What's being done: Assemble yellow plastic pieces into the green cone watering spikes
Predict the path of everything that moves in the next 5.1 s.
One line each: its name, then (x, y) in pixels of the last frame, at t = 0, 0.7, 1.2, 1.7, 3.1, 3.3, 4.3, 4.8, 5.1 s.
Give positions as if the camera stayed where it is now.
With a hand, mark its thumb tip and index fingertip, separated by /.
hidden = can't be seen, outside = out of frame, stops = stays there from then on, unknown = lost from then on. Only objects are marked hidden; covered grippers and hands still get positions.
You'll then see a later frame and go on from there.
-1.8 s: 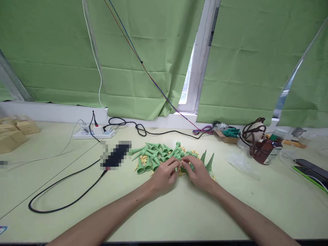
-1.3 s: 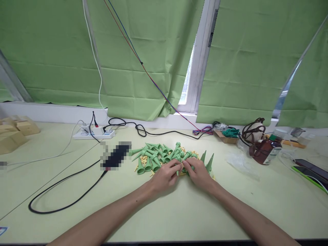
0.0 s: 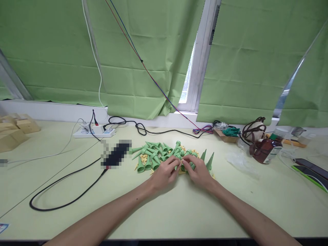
right hand: (184, 161)/(182, 163) (184, 160)/(191, 170) (184, 160)/(182, 164) (184, 160)/(186, 167) (184, 160)/(188, 170) stops

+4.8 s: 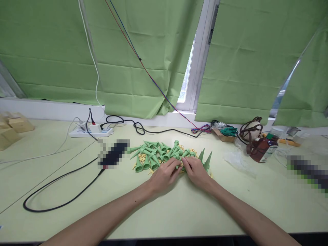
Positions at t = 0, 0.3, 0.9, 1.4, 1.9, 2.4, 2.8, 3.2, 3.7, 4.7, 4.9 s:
green cone watering spike: (180, 166) (180, 167) (180, 165) (180, 165) (187, 151) (168, 139) stops
left hand: (179, 168)/(183, 167) (179, 168)/(183, 168) (178, 165)/(181, 165) (176, 169)/(181, 160) (182, 177)/(186, 178) (183, 185)/(182, 191) (184, 187)/(183, 192) stops
right hand: (182, 159)/(187, 170) (182, 159)/(187, 169) (184, 158)/(187, 167) (180, 167)/(176, 166) (187, 151)/(187, 152) (169, 133)/(169, 134) (169, 135)/(170, 137) (168, 135)/(172, 132) (167, 146)/(168, 146) (166, 148)/(169, 150) (166, 149)/(168, 151)

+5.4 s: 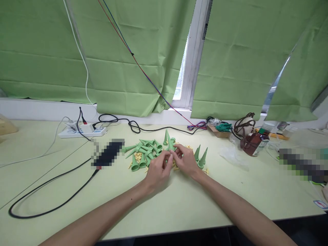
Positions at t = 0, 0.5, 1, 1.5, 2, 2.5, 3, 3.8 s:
green cone watering spike: (170, 143) (161, 145) (160, 144) (160, 144) (169, 154) (173, 159) stops
left hand: (172, 158)/(172, 158) (167, 149)/(165, 152) (167, 147)/(162, 154) (166, 148)/(161, 152) (173, 158)/(171, 155) (176, 162)/(173, 168) (175, 159)/(170, 168) (174, 159)/(172, 164)
right hand: (171, 151)/(172, 149) (167, 158)/(164, 152) (166, 158)/(163, 153) (171, 156)/(168, 153) (175, 153)/(171, 153) (175, 153)/(172, 153) (174, 152)/(172, 153) (177, 164)/(175, 165)

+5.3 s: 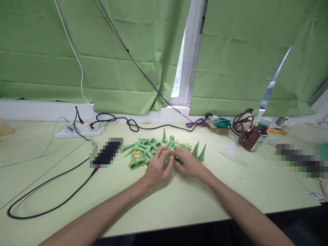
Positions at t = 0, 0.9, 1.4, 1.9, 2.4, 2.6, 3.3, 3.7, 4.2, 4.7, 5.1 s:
green cone watering spike: (169, 157) (168, 163) (168, 165) (168, 165) (168, 165) (167, 165) (166, 163) (165, 161) (167, 156) stops
left hand: (171, 159)/(172, 154) (173, 162)/(175, 161) (172, 161)/(173, 162) (172, 161)/(174, 160) (173, 161)/(174, 159) (172, 161)/(174, 158) (170, 159)/(173, 157) (170, 158)/(172, 154) (171, 158)/(170, 149) (173, 158)/(173, 156) (173, 157)/(171, 162)
right hand: (174, 160)/(173, 162) (175, 152)/(174, 154) (175, 154)/(173, 155) (176, 153)/(174, 153) (177, 152)/(175, 153) (177, 152)/(175, 152) (176, 152)/(174, 154) (176, 152)/(174, 154) (179, 147)/(177, 150) (177, 148)/(174, 149) (177, 149)/(174, 150)

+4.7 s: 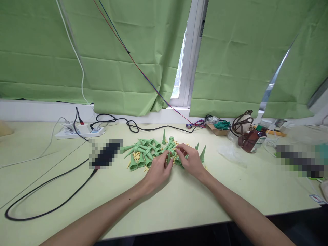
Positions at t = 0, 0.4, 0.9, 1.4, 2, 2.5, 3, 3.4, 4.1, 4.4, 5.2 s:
green cone watering spike: (168, 158) (168, 157) (164, 153) stops
small yellow plastic piece: (176, 149) (175, 150) (174, 151) (173, 153) (171, 155) (171, 156) (171, 156) (172, 156) (171, 156) (171, 156) (171, 159)
left hand: (173, 159)/(173, 157) (173, 158)/(171, 163) (168, 151)/(167, 156) (165, 149)/(165, 153) (165, 150)/(165, 153) (165, 150)/(165, 154) stops
right hand: (177, 149)/(175, 150) (177, 150)/(174, 151) (177, 151)/(173, 153) (175, 154)/(172, 156) (173, 156)/(171, 158) (173, 156)/(170, 158) (173, 156)/(170, 158) (173, 156)/(171, 158) (173, 156)/(172, 161) (173, 156)/(171, 160) (171, 160)/(171, 162)

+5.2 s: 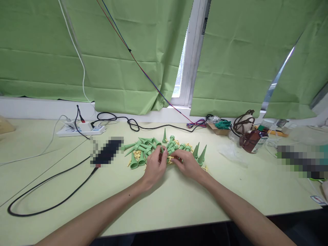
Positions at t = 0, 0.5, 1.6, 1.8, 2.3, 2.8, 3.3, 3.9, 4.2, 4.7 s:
green cone watering spike: (162, 152) (166, 155) (169, 156) (170, 158) (173, 159) (174, 153) (173, 154) (169, 152) (170, 153) (175, 156)
left hand: (166, 151)/(167, 154) (170, 156)/(171, 156) (167, 150)/(165, 164) (170, 152)/(167, 164) (173, 155)/(167, 162) (173, 159)/(171, 163) (166, 149)/(167, 163) (170, 152)/(164, 163) (171, 153)/(165, 162) (172, 159)/(178, 155)
right hand: (172, 159)/(171, 161) (174, 156)/(176, 163) (175, 150)/(176, 153) (176, 149)/(176, 154) (177, 149)/(180, 158) (178, 149)/(184, 160) (178, 148)/(181, 156) (175, 151)/(176, 159) (175, 151)/(180, 161) (177, 150)/(184, 159)

